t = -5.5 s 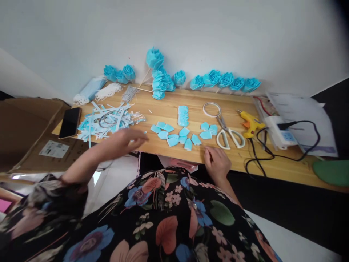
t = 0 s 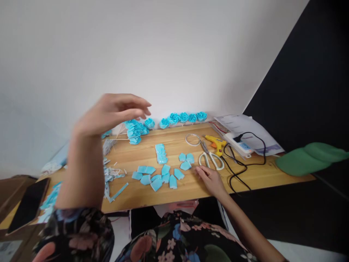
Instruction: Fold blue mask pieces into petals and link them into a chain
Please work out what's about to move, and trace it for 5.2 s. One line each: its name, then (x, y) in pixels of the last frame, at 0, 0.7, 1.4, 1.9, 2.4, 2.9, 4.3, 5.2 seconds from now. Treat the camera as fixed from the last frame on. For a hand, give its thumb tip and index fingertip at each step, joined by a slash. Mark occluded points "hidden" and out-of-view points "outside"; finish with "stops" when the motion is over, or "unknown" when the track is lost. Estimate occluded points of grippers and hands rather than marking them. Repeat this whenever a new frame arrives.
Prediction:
blue mask rose: (165, 124) (166, 122) (160, 117) (159, 117) (159, 121) stops
right hand: (195, 168)/(193, 173) (195, 168)/(192, 171) (194, 169)/(191, 171) (194, 170)/(191, 172) (193, 170)/(191, 172) (194, 172)/(192, 174) (166, 142)/(166, 142) (164, 147)/(164, 147)

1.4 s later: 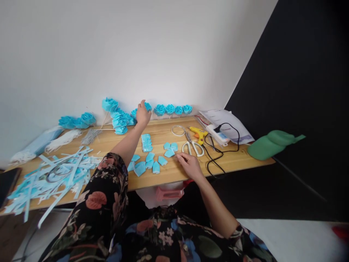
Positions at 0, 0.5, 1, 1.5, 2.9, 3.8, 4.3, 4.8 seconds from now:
left hand: (148, 112)/(145, 101) (146, 112)/(143, 104) (144, 116)/(142, 108) (140, 113)/(139, 101) (142, 131)/(144, 136) (145, 135)/(143, 138) (143, 134)/(140, 137) (144, 131)/(143, 138)
right hand: (177, 156)/(174, 159) (177, 156)/(174, 159) (177, 156)/(175, 159) (177, 157)/(176, 161) (152, 131)/(153, 132) (149, 135)/(150, 136) (150, 131)/(150, 134) (148, 135)/(151, 137)

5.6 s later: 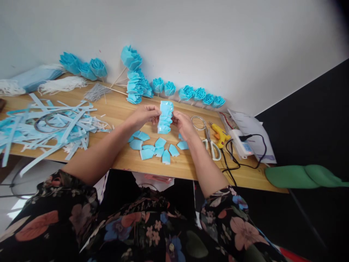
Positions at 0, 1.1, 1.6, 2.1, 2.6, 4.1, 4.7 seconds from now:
right hand: (172, 114)/(170, 117) (168, 118)/(168, 118) (173, 113)/(174, 116) (172, 111)/(169, 114) (171, 116)/(171, 119) (175, 109)/(173, 111) (177, 109)/(172, 112)

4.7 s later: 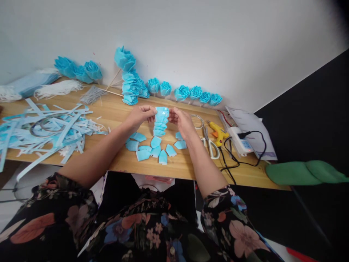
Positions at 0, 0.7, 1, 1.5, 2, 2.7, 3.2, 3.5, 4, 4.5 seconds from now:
chain of linked blue petals: (161, 122) (161, 120) (161, 119) (164, 120) (163, 116) (161, 109) (162, 115) (161, 111) (165, 116) (163, 114)
left hand: (158, 113)/(154, 117) (158, 111)/(153, 116) (159, 110)/(154, 115) (162, 116)/(157, 119) (160, 111)/(155, 116) (160, 113)/(154, 116) (161, 117)/(156, 120) (160, 114)/(155, 117) (163, 120)/(158, 120) (160, 116)/(156, 117)
right hand: (172, 108)/(168, 111) (170, 111)/(167, 114) (164, 115)/(164, 118) (165, 115)/(168, 120) (164, 115)/(165, 118) (168, 111)/(165, 114) (166, 114)/(168, 119) (166, 113)/(166, 118) (166, 114)/(169, 119) (168, 113)/(168, 117)

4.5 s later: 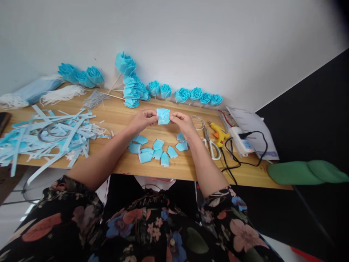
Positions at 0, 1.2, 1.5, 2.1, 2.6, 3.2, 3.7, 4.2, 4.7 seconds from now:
blue petal with white edge: hidden hidden hidden hidden (189, 141) (192, 129) (190, 131) (179, 123) (168, 107)
folded blue petal: (136, 138) (136, 138) (136, 138) (136, 138) (136, 138) (136, 138) (146, 138) (163, 134) (163, 134)
folded blue petal: (142, 140) (142, 140) (142, 140) (142, 140) (142, 140) (142, 140) (154, 140) (171, 137) (171, 137)
left hand: (161, 118)/(157, 120) (154, 119)/(158, 117) (156, 120)/(162, 118) (152, 119)/(158, 108) (151, 115)/(156, 111) (146, 111)/(150, 107) (149, 161)/(151, 141) (171, 125)/(170, 118) (167, 107)/(162, 111)
right hand: (169, 116)/(169, 119) (194, 112)/(190, 108) (182, 114)/(178, 110) (181, 109)/(175, 104) (195, 145)/(185, 137) (196, 131)/(192, 129) (193, 131)/(191, 130) (182, 120)/(178, 118) (174, 108)/(171, 111)

